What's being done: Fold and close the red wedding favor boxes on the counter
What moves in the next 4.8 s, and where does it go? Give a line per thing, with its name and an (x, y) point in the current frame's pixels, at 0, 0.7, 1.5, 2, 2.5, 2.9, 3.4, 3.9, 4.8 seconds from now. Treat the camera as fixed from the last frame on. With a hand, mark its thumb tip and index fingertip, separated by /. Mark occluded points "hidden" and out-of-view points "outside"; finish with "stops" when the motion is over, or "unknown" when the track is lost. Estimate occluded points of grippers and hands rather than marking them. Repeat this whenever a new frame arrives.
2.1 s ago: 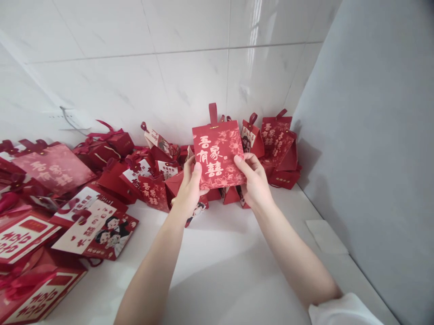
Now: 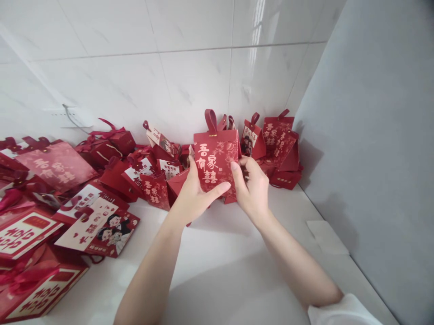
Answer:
red floral favor box with gold characters: (216, 162) (231, 199) (232, 193) (236, 210) (233, 184) (233, 183) (225, 160) (233, 169) (224, 163)
left hand: (224, 185)/(202, 153) (229, 227)/(226, 164) (229, 223)/(227, 164) (227, 249)/(242, 180) (214, 172)/(226, 173) (216, 171)/(222, 169) (208, 164)/(211, 159) (221, 181)/(203, 145) (208, 163)/(212, 168)
right hand: (234, 165)/(232, 166) (251, 176)/(249, 164) (262, 177)/(260, 166) (264, 161)/(258, 159) (251, 154)/(243, 153) (250, 154)/(242, 153) (245, 155)/(242, 159) (254, 147)/(231, 157) (250, 152)/(240, 142)

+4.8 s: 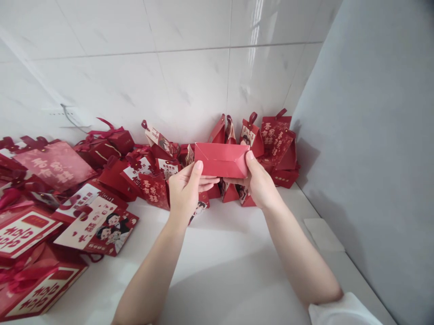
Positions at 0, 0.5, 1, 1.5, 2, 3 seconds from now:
red floral favor box with gold characters: (221, 162) (217, 161) (216, 213) (217, 218) stops
left hand: (206, 161)/(210, 167) (203, 169)/(207, 166) (210, 202)/(204, 199) (211, 211)/(200, 214) (209, 213)/(198, 214) (208, 215)/(202, 219)
right hand: (247, 151)/(237, 141) (242, 185)/(242, 139) (232, 196)/(220, 169) (231, 205)/(226, 201) (241, 203)/(241, 208) (241, 202)/(234, 208)

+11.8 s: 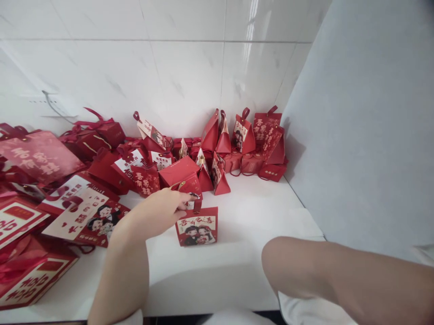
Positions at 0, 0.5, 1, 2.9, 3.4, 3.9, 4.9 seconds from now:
red favor box with cartoon couple: (197, 227) (203, 216) (204, 209) (213, 207) (244, 176) (243, 178) (240, 184)
plain red favor box with window: hidden hidden hidden (199, 149) (208, 146) (219, 163) (210, 167)
left hand: (185, 209)/(194, 205) (197, 196)/(205, 194) (192, 198)/(198, 192) (151, 143)/(169, 141) (170, 147)/(181, 144) (201, 173)/(201, 161) (174, 149)/(189, 155)

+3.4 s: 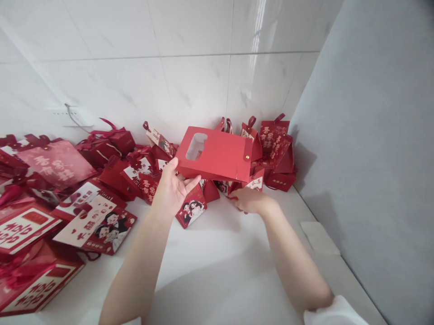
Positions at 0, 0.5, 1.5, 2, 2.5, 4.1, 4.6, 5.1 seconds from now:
red favor box with cartoon couple: (252, 186) (251, 189) (247, 199) stops
plain red favor box with window: (214, 155) (225, 173) (217, 177) (215, 159) (224, 162) (225, 161) (242, 170) (207, 153)
left hand: (177, 157)/(188, 153) (207, 184)/(208, 170) (180, 160)/(195, 164) (192, 168)/(201, 157) (199, 169)/(209, 162) (195, 197)/(197, 171) (180, 192)/(190, 160) (156, 186)/(159, 143)
right hand: (231, 200)/(232, 204) (255, 154)/(248, 158) (291, 141)/(273, 144) (236, 166)/(242, 136) (243, 158)/(241, 145) (274, 167)/(263, 171) (260, 201)/(257, 214) (208, 206)/(191, 221)

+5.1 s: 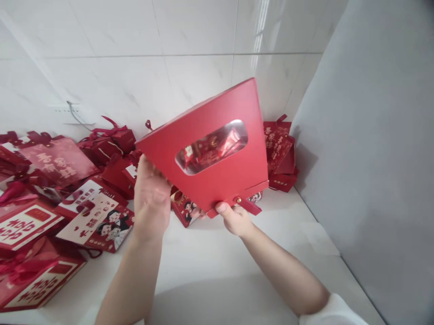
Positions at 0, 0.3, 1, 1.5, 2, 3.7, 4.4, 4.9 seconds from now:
plain red favor box with window: (214, 152) (204, 168) (213, 176) (220, 167) (196, 134) (230, 184) (222, 149) (221, 141)
left hand: (166, 183)/(167, 142) (165, 196)/(157, 136) (183, 225)/(177, 148) (195, 200)/(196, 162) (205, 179)/(209, 174) (259, 275)/(273, 248) (204, 184)/(188, 152) (185, 172)/(181, 145)
right hand: (213, 204)/(195, 219) (219, 216)/(216, 211) (233, 232)/(230, 221) (269, 163)/(270, 172) (267, 162)/(264, 136) (360, 194)/(279, 146) (256, 200)/(251, 164) (230, 185)/(225, 166)

